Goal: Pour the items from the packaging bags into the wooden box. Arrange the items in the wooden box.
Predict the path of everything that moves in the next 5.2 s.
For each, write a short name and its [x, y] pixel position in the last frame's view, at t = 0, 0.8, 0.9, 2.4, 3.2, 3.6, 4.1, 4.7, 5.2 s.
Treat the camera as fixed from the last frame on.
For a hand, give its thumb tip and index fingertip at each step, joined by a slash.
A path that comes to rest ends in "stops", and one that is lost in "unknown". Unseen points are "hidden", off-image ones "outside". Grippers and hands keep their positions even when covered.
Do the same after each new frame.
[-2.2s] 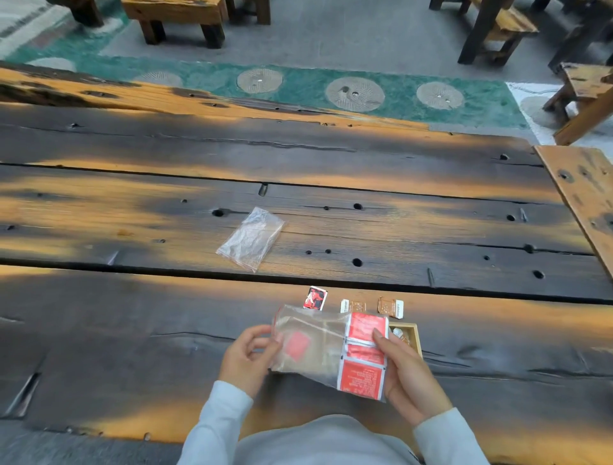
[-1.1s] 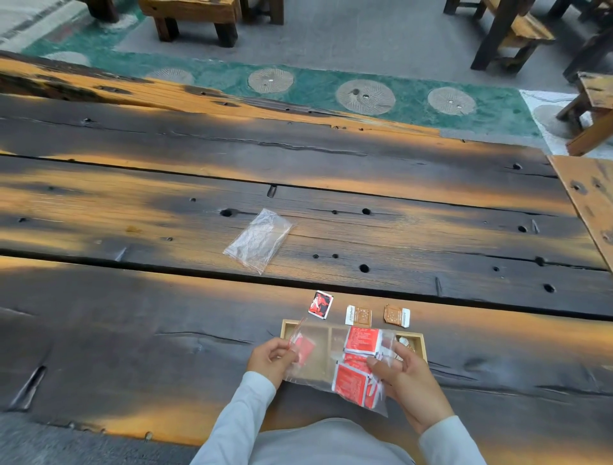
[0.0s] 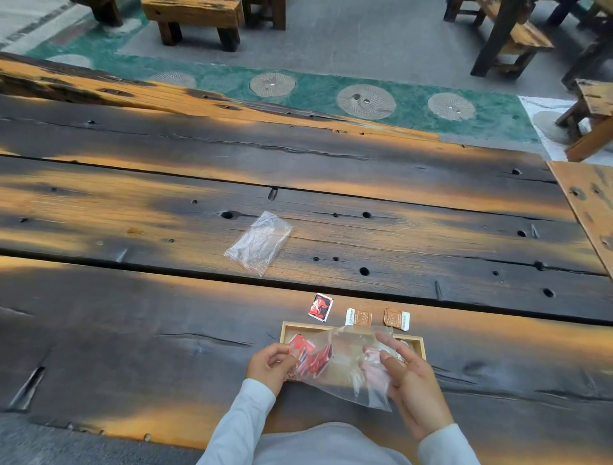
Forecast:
clear zip bag: [343, 365] [343, 360] [341, 362] [400, 356] [370, 340] [356, 354] [300, 274] [282, 256] [282, 256]
left hand: [294, 357]/[293, 356] [297, 357]/[295, 356] [294, 357]/[293, 355] [321, 348]/[313, 346] [318, 304]/[333, 320] [327, 332]/[320, 336] [259, 276]/[271, 275] [266, 291]/[263, 299] [307, 295]/[305, 298]
right hand: [381, 357]/[373, 339] [380, 353]/[371, 334] [377, 355]/[367, 338] [425, 357]/[418, 340] [401, 339]/[391, 324] [409, 337]/[400, 332] [420, 336]/[413, 333] [389, 363]/[382, 360] [360, 315]/[356, 314]

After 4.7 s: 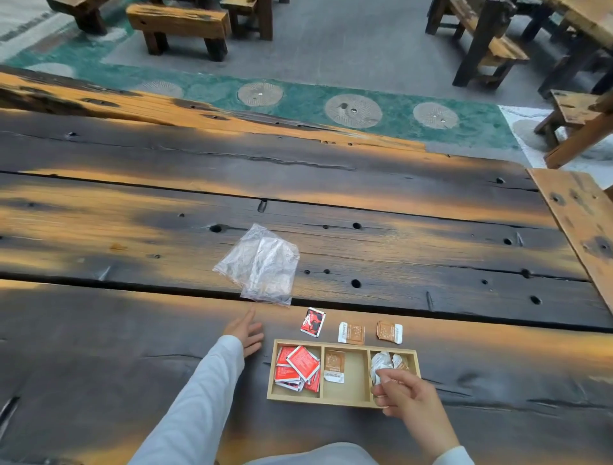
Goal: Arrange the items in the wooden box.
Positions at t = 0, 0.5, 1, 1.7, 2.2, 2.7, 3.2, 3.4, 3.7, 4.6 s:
red and black sachet: [312, 322] [312, 322] [312, 322] [312, 311] [313, 325] [295, 358] [296, 370] [294, 376] [294, 378] hidden
left hand: [256, 309]/[253, 318] [298, 312]/[296, 315] [305, 312]/[304, 311] [312, 327]/[317, 308] [314, 338]/[310, 321] [292, 363]/[284, 353] [290, 372]/[289, 349] [289, 379]/[292, 359] [291, 381]/[292, 358] [341, 331]/[339, 327]
right hand: [382, 382]/[376, 380] [351, 332]/[347, 331] [331, 317]/[324, 320] [323, 319]/[317, 317] [327, 327]/[326, 322] [310, 372]/[310, 366] [315, 370]/[310, 356] [307, 377]/[305, 366] [314, 378]/[308, 371] [370, 334]/[368, 329]

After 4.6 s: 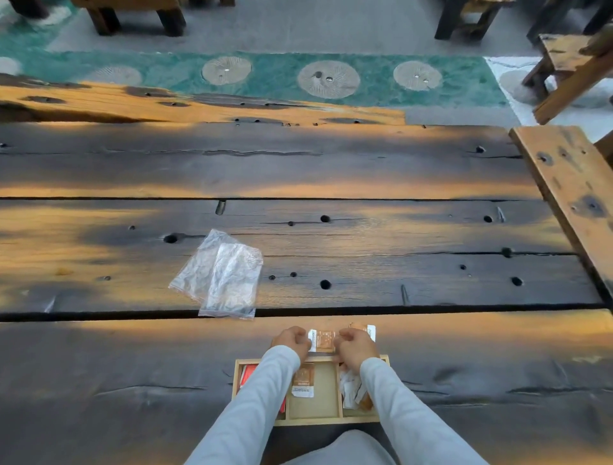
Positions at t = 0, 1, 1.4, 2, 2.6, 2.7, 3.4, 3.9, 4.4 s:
brown and white sachet: [322, 341] [314, 339] [311, 361] [312, 384] [320, 384] [322, 384] hidden hidden hidden
left hand: [307, 342]/[307, 336] [307, 338]/[304, 325] [302, 360]/[299, 356] [299, 380]/[298, 374] [313, 382]/[313, 379] [317, 381]/[319, 380] [342, 345]/[344, 337] [349, 335]/[347, 323] [354, 337]/[353, 328]
right hand: [338, 342]/[339, 334] [332, 341]/[320, 342] [323, 357]/[319, 362] [325, 374]/[328, 364] [345, 383]/[333, 378] [350, 387]/[338, 385] [372, 361]/[366, 359] [378, 333]/[376, 329] [368, 339]/[371, 333]

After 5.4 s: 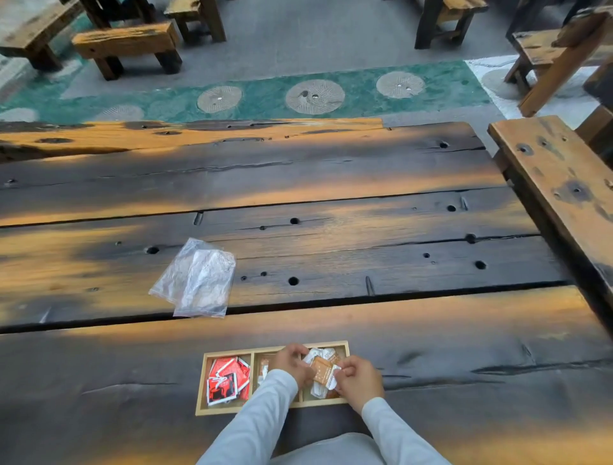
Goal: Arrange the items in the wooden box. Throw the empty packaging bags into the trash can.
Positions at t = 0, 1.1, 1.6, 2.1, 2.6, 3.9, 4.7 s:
clear zip bag: [206, 283] [206, 283] [206, 283] [206, 283] [197, 280] [183, 353] outside
crumpled clear zip bag: [176, 273] [176, 273] [176, 273] [176, 273] [191, 273] [174, 365] outside
left hand: [311, 378]/[311, 360] [245, 375]/[251, 373] [183, 350]/[183, 351] [154, 306]/[156, 303] [180, 270]/[169, 273] [150, 358]/[154, 347] [157, 447]/[143, 462]
right hand: [340, 378]/[336, 376] [295, 366]/[287, 362] [233, 339]/[230, 334] [219, 305]/[234, 296] [206, 282]/[221, 278] [198, 350]/[196, 334] [214, 434]/[210, 429]

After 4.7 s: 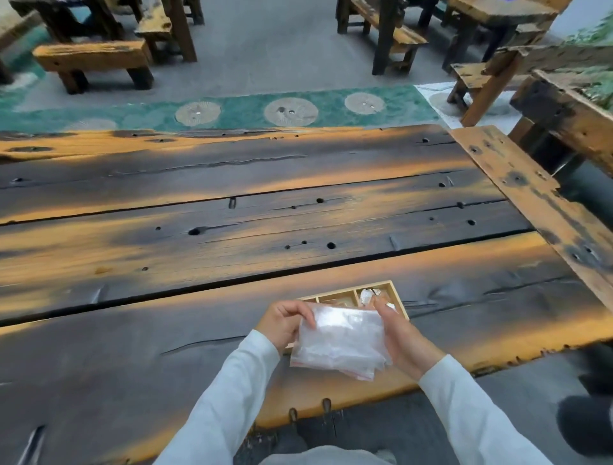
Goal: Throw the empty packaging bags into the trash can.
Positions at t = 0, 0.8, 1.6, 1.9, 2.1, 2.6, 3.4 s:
clear zip bag: [340, 339] [561, 412] outside outside outside outside outside
crumpled clear zip bag: [338, 341] [565, 416] outside outside outside outside outside
left hand: [306, 331]/[313, 327] [562, 409]/[564, 392] outside outside outside outside outside
right hand: [365, 298]/[344, 313] [604, 413]/[603, 410] outside outside outside outside outside

